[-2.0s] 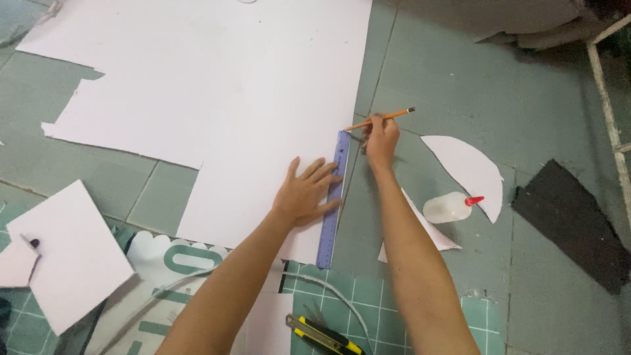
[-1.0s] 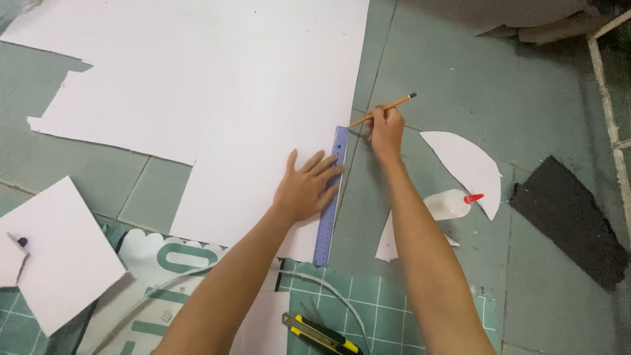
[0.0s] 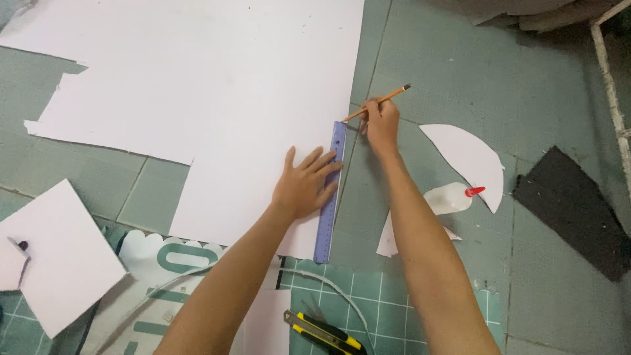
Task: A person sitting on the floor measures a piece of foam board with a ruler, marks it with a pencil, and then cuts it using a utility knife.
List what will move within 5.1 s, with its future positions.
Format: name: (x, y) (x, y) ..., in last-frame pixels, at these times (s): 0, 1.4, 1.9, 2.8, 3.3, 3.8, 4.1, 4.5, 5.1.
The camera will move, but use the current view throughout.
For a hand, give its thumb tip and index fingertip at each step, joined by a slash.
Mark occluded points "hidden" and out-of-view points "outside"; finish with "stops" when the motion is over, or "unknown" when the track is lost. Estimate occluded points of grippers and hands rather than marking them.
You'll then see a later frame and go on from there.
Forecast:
blue plastic ruler: (330, 193) (331, 193) (330, 191) (325, 182) (305, 177) (345, 183) (331, 155) (247, 177) (220, 156)
orange pencil: (376, 104) (372, 104) (383, 104) (433, 269) (435, 262) (434, 266) (439, 266) (434, 266) (419, 274)
left hand: (336, 185)/(340, 165) (336, 185)/(340, 165) (337, 183)/(340, 164) (331, 210)/(323, 183) (315, 202)/(301, 198) (331, 217)/(325, 211) (328, 191)/(323, 186) (245, 191)/(245, 190) (230, 220)/(229, 183)
right hand: (370, 102)/(363, 107) (367, 102)/(359, 107) (378, 103)/(371, 110) (426, 267)/(412, 270) (427, 261)/(413, 264) (427, 265)/(411, 268) (429, 265)/(414, 268) (423, 266)/(408, 273) (409, 272)/(398, 269)

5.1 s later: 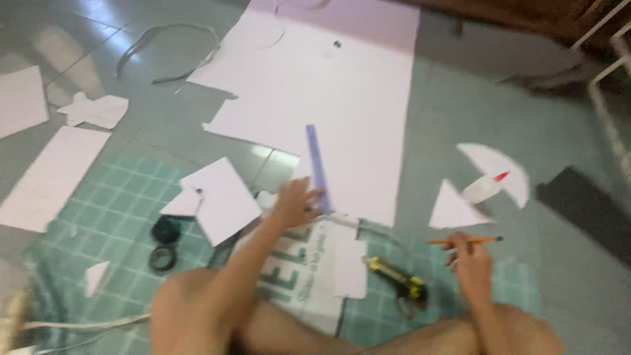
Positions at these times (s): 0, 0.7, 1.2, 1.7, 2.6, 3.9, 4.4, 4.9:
blue plastic ruler: (317, 169) (310, 165) (301, 158) (281, 167) (284, 162) (312, 162) (302, 157) (299, 158)
orange pencil: (465, 241) (353, 185) (324, 171) (317, 169) (313, 177) (321, 181) (307, 178) (307, 180)
left hand: (319, 213)/(321, 188) (288, 183)/(289, 174) (280, 184)/(283, 177) (285, 182)/(286, 177) (268, 177)/(277, 171) (281, 187)/(285, 181) (282, 190)/(285, 184) (283, 193)/(284, 185)
right hand: (458, 238)/(449, 241) (334, 192)/(342, 194) (306, 182)/(318, 176) (306, 186)/(312, 175) (304, 189)/(311, 184) (311, 190)/(311, 178) (292, 187)/(297, 172) (294, 187)/(297, 172)

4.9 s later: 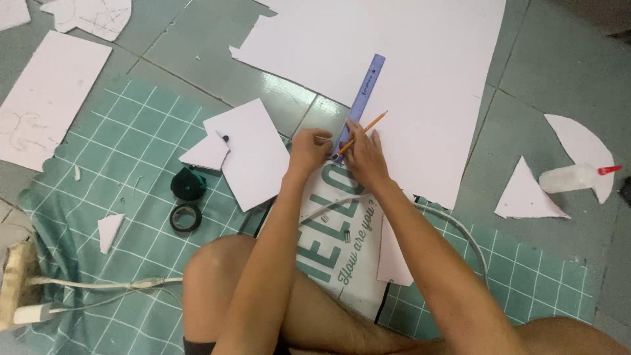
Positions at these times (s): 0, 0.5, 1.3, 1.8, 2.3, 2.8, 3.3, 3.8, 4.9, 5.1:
blue plastic ruler: (359, 106) (361, 106) (360, 105) (360, 113) (363, 101) (367, 99) (367, 98) (366, 100) (363, 123) (360, 121)
orange pencil: (360, 135) (363, 131) (360, 135) (381, 118) (379, 111) (381, 111) (385, 110) (384, 112) (384, 125) (381, 122)
left hand: (329, 148)/(330, 136) (332, 148)/(330, 139) (329, 147)/(331, 136) (331, 147)/(332, 137) (351, 149)/(351, 128) (351, 146)/(348, 129) (350, 146)/(347, 130) (351, 144)/(348, 130) (336, 145)/(332, 145) (337, 164)/(325, 167)
right hand: (343, 142)/(348, 122) (344, 141)/(351, 131) (344, 147)/(348, 123) (357, 128)/(367, 114) (360, 117)/(368, 100) (362, 117)/(367, 104) (363, 117)/(368, 108) (362, 116)/(369, 111) (359, 134)/(369, 122) (359, 132)/(369, 118)

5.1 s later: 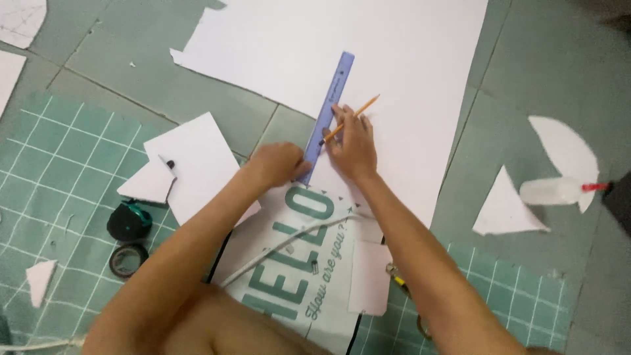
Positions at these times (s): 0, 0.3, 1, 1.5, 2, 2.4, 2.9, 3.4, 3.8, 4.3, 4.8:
blue plastic ruler: (326, 117) (321, 131) (323, 122) (320, 122) (321, 121) (323, 123) (325, 122) (313, 117) (307, 114) (302, 110) (302, 111)
orange pencil: (349, 119) (348, 125) (347, 121) (346, 121) (347, 121) (347, 123) (350, 121) (341, 120) (379, 32) (360, 37) (361, 36)
left hand: (303, 166)/(292, 168) (343, 85)/(348, 74) (344, 89)/(353, 72) (340, 89)/(347, 72) (340, 86)/(349, 71) (341, 87)/(348, 73) (340, 88)/(343, 80) (332, 80)/(331, 72) (323, 78)/(325, 65) (317, 76)/(321, 58) (317, 75)/(321, 57)
right hand: (325, 131)/(336, 114) (323, 137)/(335, 127) (323, 130)/(335, 129) (315, 134)/(334, 129) (312, 137)/(334, 130) (313, 136)/(335, 131) (314, 134)/(334, 127) (322, 123)/(326, 123) (390, 17)/(367, 24) (353, 31)/(348, 38) (356, 31)/(350, 36)

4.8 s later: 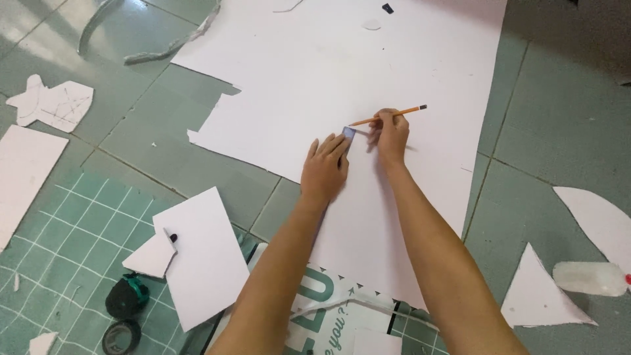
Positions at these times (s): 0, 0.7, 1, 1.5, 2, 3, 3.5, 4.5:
blue plastic ruler: (329, 188) (328, 188) (328, 187) (328, 188) (329, 188) (335, 189) (311, 226) (303, 246)
orange pencil: (387, 116) (389, 118) (381, 117) (385, 119) (386, 120) (425, 181) (458, 249) outside
left hand: (344, 155)/(348, 138) (342, 156)/(347, 138) (342, 155)/(346, 139) (343, 156)/(347, 139) (343, 156)/(347, 140) (346, 154)/(348, 136) (313, 251)/(314, 228) outside/(306, 330)
right hand: (382, 113)/(377, 117) (382, 112)/(377, 116) (375, 110)/(369, 117) (380, 112)/(371, 121) (380, 115)/(372, 123) (418, 171)/(410, 173) unknown

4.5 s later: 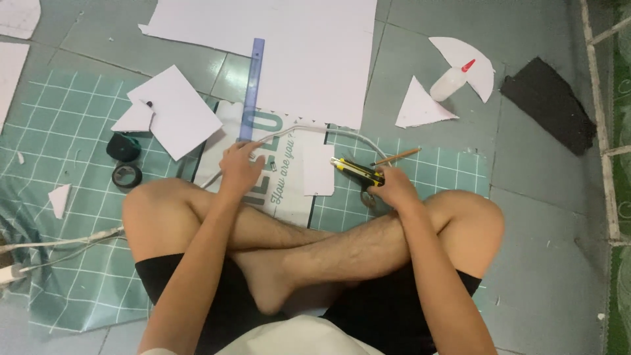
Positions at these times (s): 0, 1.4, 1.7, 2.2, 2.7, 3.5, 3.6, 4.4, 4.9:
yellow and black utility knife: (359, 173) (301, 183) (307, 186) (310, 183) (282, 181) (284, 181) (284, 181) (293, 182) (292, 182)
left hand: (263, 160)/(261, 148) (302, 173)/(311, 177) (308, 178)/(317, 181) (314, 178)/(324, 183) (259, 170)/(266, 157) (267, 170)/(272, 161) (266, 170)/(272, 161) stops
right hand: (366, 188)/(377, 177) (313, 194)/(313, 188) (316, 194)/(310, 195) (316, 180)/(314, 196) (291, 194)/(295, 190) (294, 192)/(296, 188) (294, 192)/(296, 187) (303, 193)/(305, 180) (304, 194)/(304, 180)

